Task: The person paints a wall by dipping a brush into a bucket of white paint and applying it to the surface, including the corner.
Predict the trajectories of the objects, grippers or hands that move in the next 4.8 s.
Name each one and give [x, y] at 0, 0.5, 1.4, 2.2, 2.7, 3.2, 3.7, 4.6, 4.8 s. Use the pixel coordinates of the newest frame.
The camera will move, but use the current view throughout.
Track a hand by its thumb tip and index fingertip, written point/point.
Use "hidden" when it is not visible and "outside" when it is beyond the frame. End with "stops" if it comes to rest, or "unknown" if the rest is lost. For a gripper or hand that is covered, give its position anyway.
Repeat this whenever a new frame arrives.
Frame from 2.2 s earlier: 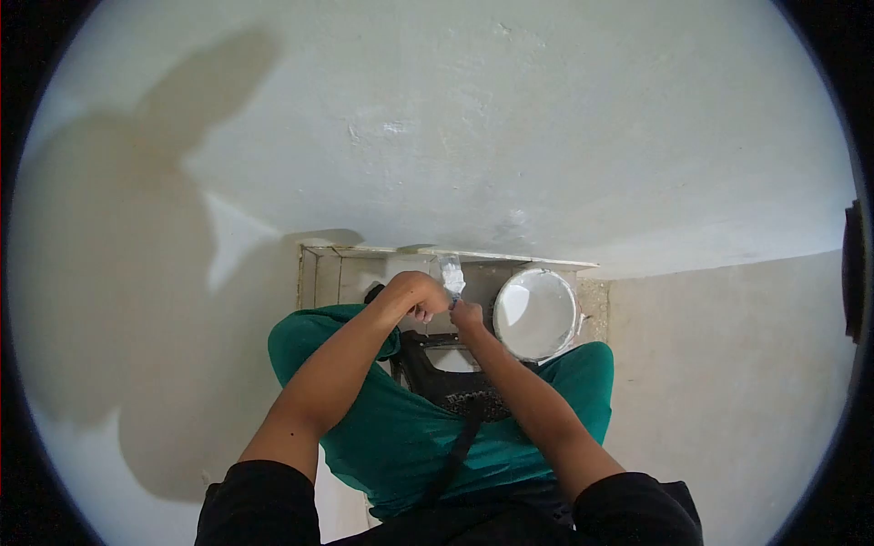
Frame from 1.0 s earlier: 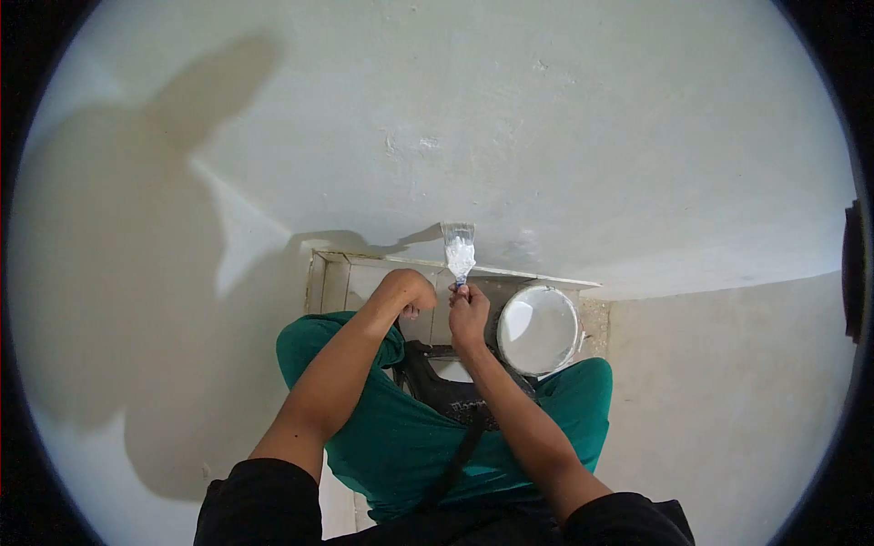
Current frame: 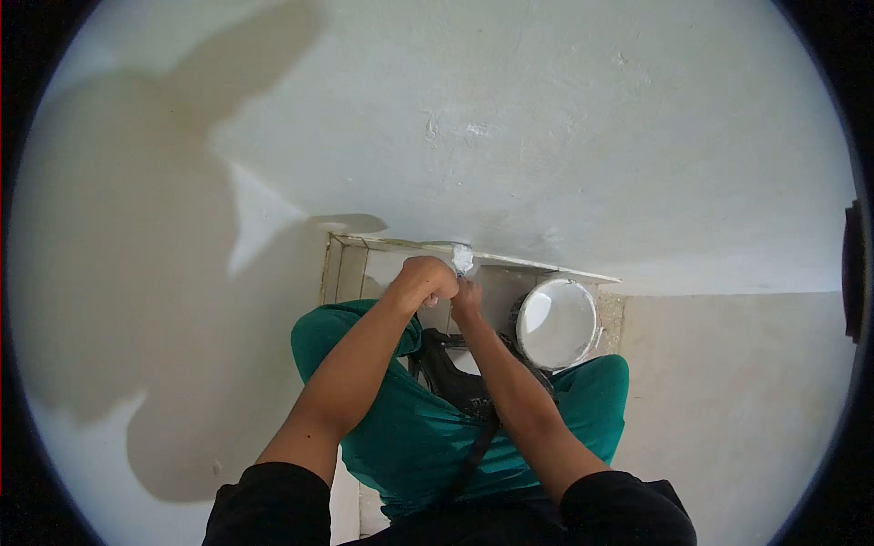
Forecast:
paintbrush with blue handle: [463, 261] [461, 266] [470, 280] [470, 264] [563, 304] [537, 323] [530, 316] [547, 311] [545, 310]
left hand: [438, 292]/[431, 301] [440, 295]/[432, 304] [442, 294]/[436, 304] [440, 294]/[433, 304] [472, 303]/[464, 314] [523, 307]/[511, 315] [558, 309]/[546, 315] stops
right hand: [451, 284]/[451, 288] [450, 289]/[452, 294] [470, 300]/[466, 309] [469, 284]/[464, 290] [560, 326]/[554, 327] [538, 333]/[537, 342] [526, 325]/[524, 332] [545, 326]/[544, 329] [546, 323]/[544, 325]

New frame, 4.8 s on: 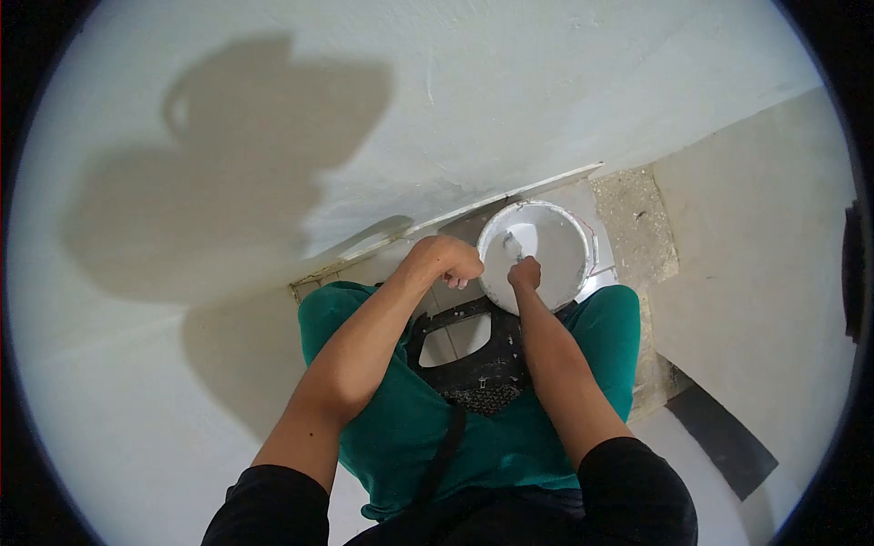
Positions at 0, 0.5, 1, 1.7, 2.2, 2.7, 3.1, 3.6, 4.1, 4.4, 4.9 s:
paintbrush with blue handle: [513, 248] [503, 254] [511, 257] [502, 246] [402, 263] [398, 256] [380, 259] [400, 271] [370, 261] [335, 271] [238, 304]
left hand: [465, 273]/[459, 286] [464, 274]/[458, 285] [440, 278]/[434, 290] [355, 322]/[359, 329] [336, 323]/[340, 332] [330, 325]/[336, 335] [310, 316]/[316, 326] [304, 312]/[312, 322] [305, 310]/[313, 318] [304, 312]/[312, 320] [314, 313]/[321, 323]
right hand: [521, 263]/[523, 265] [515, 263]/[517, 262] [534, 255]/[532, 256] [527, 255]/[522, 257] [416, 280]/[418, 283] [401, 279]/[408, 281] [392, 280]/[392, 282] [408, 294]/[409, 293] [380, 283]/[380, 281] [352, 299]/[350, 299] [261, 345]/[261, 339]

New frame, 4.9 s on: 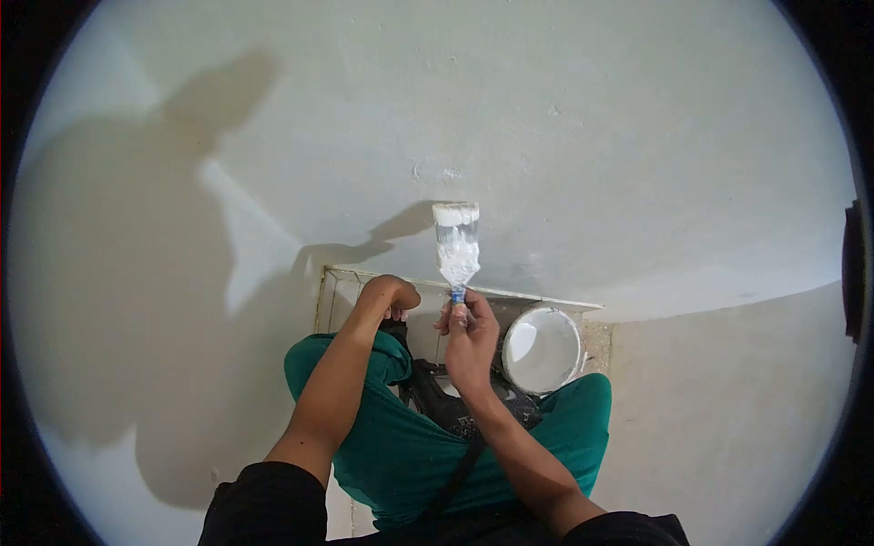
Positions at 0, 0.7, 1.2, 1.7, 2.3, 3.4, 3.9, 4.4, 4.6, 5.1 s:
paintbrush with blue handle: [457, 257] [444, 257] [453, 237] [441, 278] [472, 242] [530, 337] [529, 343] [524, 342] [525, 341] [541, 343]
left hand: [405, 306]/[401, 319] [384, 301]/[380, 314] [392, 304]/[390, 320] [381, 301]/[384, 314] [398, 306]/[396, 317] [540, 391]/[513, 399] [535, 394]/[516, 395] stops
right hand: [458, 304]/[450, 299] [447, 299]/[438, 300] [456, 302]/[443, 288] [440, 305]/[431, 306] [502, 307]/[485, 304] [530, 347]/[534, 350] [527, 351]/[531, 352] [525, 344]/[528, 345] [525, 342]/[528, 343] [534, 361]/[535, 366]

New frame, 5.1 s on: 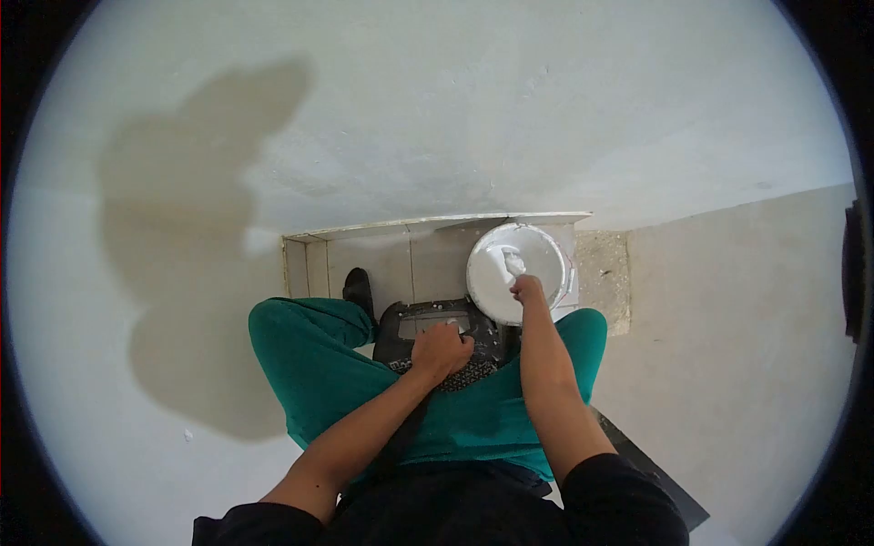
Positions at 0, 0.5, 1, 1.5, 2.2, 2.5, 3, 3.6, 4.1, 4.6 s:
paintbrush with blue handle: [515, 266] [499, 266] [338, 239] [199, 196] [276, 227] [249, 229] [178, 190] [242, 221] [204, 196] [96, 196]
left hand: [467, 339]/[453, 337] [399, 281]/[393, 287] [311, 272]/[315, 283] [299, 267]/[306, 281] [276, 261]/[286, 276] [278, 263]/[286, 277] [277, 265]/[286, 278] [280, 265]/[290, 278] [287, 266]/[295, 276] [275, 274]/[281, 283]
right hand: [510, 288]/[513, 293] [487, 290]/[488, 283] [353, 273]/[352, 278] [205, 247]/[217, 237] [282, 266]/[287, 269] [255, 265]/[258, 264] [184, 239]/[192, 229] [243, 268]/[252, 268] [208, 246]/[220, 240] [108, 244]/[118, 233]

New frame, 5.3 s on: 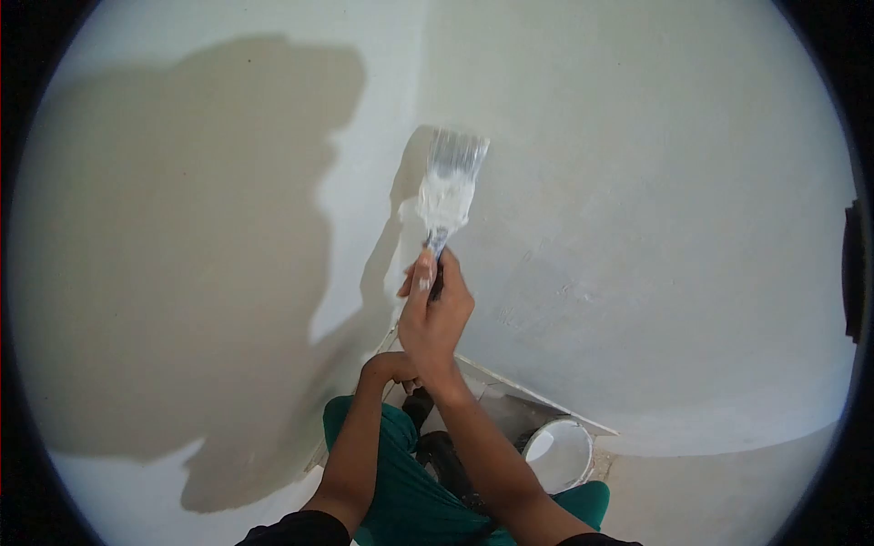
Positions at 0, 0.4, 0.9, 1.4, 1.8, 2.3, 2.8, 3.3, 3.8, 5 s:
paintbrush with blue handle: [445, 198] [426, 265] [474, 164] [447, 180] [463, 214] [438, 193] [522, 130] [482, 231] [529, 272] [483, 328]
left hand: [416, 371]/[410, 377] [421, 367]/[414, 372] [407, 289]/[410, 279] [427, 282]/[426, 258] [444, 322]/[440, 302] [427, 278]/[421, 271] [491, 281]/[496, 244] [468, 325]/[468, 303] [431, 360]/[449, 355] [461, 363]/[465, 379]
right hand: [426, 261]/[420, 261] [414, 315]/[410, 312] [454, 242]/[451, 230] [427, 243]/[423, 243] [441, 288]/[432, 281] [419, 253]/[410, 265] [501, 232]/[509, 215] [457, 292]/[461, 298] [502, 343]/[508, 344] [468, 360]/[471, 368]

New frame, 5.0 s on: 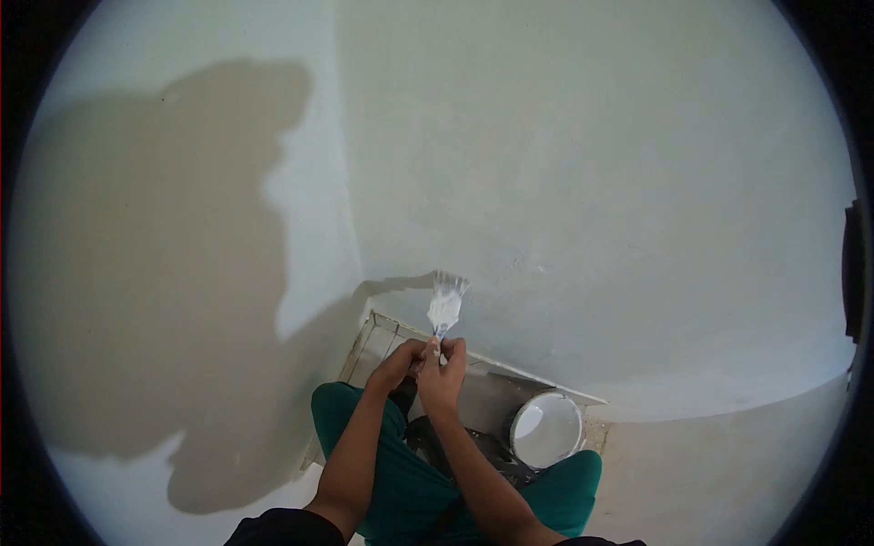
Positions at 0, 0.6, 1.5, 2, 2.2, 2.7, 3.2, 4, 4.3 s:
paintbrush with blue handle: [444, 308] [376, 222] [372, 218] [371, 291] [394, 256] [481, 365] [548, 424] [530, 420] [531, 420]
left hand: [428, 345]/[433, 360] [421, 373]/[417, 384] [417, 382]/[412, 391] [418, 385]/[413, 393] [417, 386]/[412, 393] [426, 388]/[419, 394] [503, 400]/[494, 401] [546, 412]/[538, 413] [563, 425]/[556, 426]
right hand: [432, 341]/[437, 349] [367, 266]/[375, 269] [369, 263]/[375, 266] [379, 332]/[385, 334] [389, 305]/[395, 302] [486, 388]/[491, 387] [552, 427]/[558, 425] [535, 431]/[536, 429] [536, 429]/[537, 430]

